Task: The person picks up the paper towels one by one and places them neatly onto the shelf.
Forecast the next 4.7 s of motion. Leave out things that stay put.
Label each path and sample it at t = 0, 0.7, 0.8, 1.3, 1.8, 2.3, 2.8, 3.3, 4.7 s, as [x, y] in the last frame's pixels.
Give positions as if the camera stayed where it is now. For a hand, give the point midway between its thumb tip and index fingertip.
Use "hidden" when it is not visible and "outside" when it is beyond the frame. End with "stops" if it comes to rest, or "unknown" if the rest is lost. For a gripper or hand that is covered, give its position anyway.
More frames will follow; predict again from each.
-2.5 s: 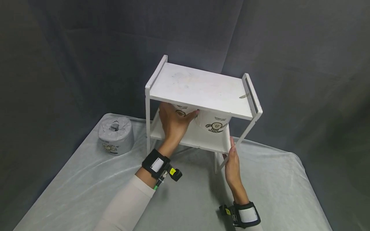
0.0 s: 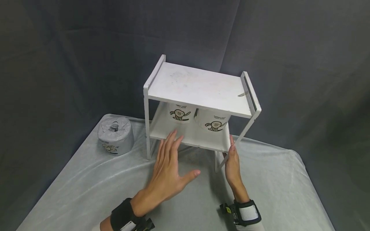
left hand: [191, 151] [175, 152] [171, 152] [156, 150] [140, 146] [129, 146] [118, 145] [118, 144] [120, 139]

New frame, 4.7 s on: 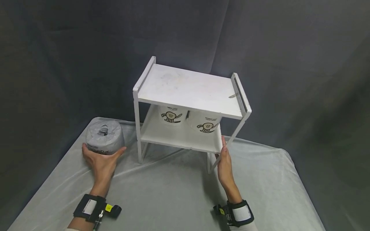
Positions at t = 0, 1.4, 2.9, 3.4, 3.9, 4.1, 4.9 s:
grey-white wrapped paper roll with cartoon print: [105, 138] [105, 137] [103, 139] [103, 144] [103, 151] [104, 153] [115, 158]
left hand: [110, 143] [110, 137] [107, 138] [106, 142] [107, 149] [107, 151] [119, 157]

